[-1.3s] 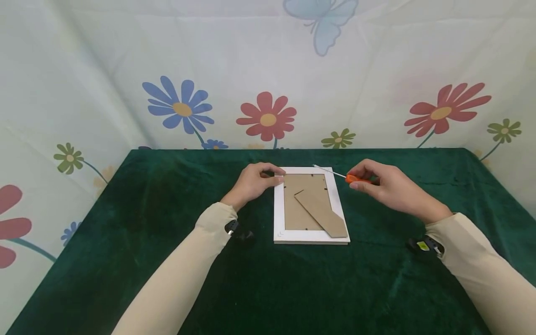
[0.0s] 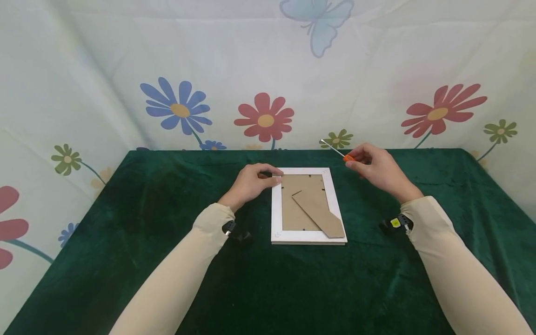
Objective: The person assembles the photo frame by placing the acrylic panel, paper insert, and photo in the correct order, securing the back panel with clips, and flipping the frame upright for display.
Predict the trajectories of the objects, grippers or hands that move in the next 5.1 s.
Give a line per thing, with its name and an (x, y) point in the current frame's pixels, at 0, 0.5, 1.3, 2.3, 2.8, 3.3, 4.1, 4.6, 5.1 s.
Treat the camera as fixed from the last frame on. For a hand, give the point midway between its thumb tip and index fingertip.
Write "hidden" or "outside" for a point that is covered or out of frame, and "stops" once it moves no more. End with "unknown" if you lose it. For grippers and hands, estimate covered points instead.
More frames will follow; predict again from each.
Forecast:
orange-handled screwdriver: (348, 159) (357, 160) (360, 165) (361, 169) (358, 169) (361, 170) (367, 172) stops
light wooden photo frame: (306, 203) (306, 203) (306, 203) (306, 203) (306, 203) (306, 203) (305, 203) (305, 196) (303, 190)
left hand: (275, 177) (275, 177) (275, 177) (275, 176) (272, 173) (269, 174) (272, 177) (275, 165) (272, 155)
right hand: (341, 162) (349, 163) (353, 166) (355, 170) (347, 162) (328, 170) (319, 180) (318, 178) (315, 176)

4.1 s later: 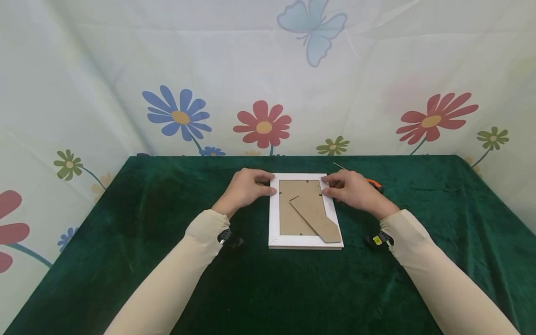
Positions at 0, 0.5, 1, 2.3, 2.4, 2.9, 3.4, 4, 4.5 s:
light wooden photo frame: (302, 208) (302, 201) (301, 196) (296, 192) (297, 191) (300, 190) (306, 190) (313, 189) (318, 190)
left hand: (270, 183) (273, 171) (270, 161) (277, 149) (277, 148) (283, 149) (287, 150) (284, 172) (292, 188)
right hand: (316, 186) (316, 184) (313, 181) (294, 183) (294, 183) (298, 173) (300, 162) (309, 158) (317, 158)

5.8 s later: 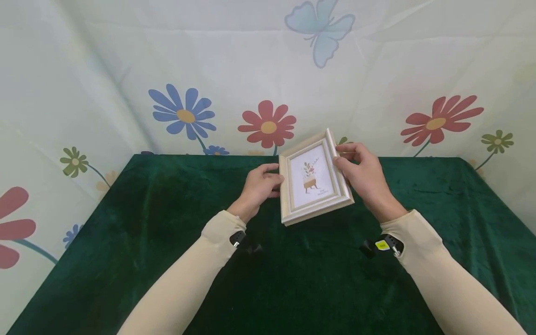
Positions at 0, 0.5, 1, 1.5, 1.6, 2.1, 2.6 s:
light wooden photo frame: (312, 177) (302, 174) (298, 178) (298, 183) (298, 185) (298, 187) hidden
left hand: (275, 170) (266, 160) (263, 162) (266, 171) (267, 172) (267, 176) unknown
right hand: (328, 152) (323, 159) (320, 169) (319, 178) (319, 179) (319, 184) unknown

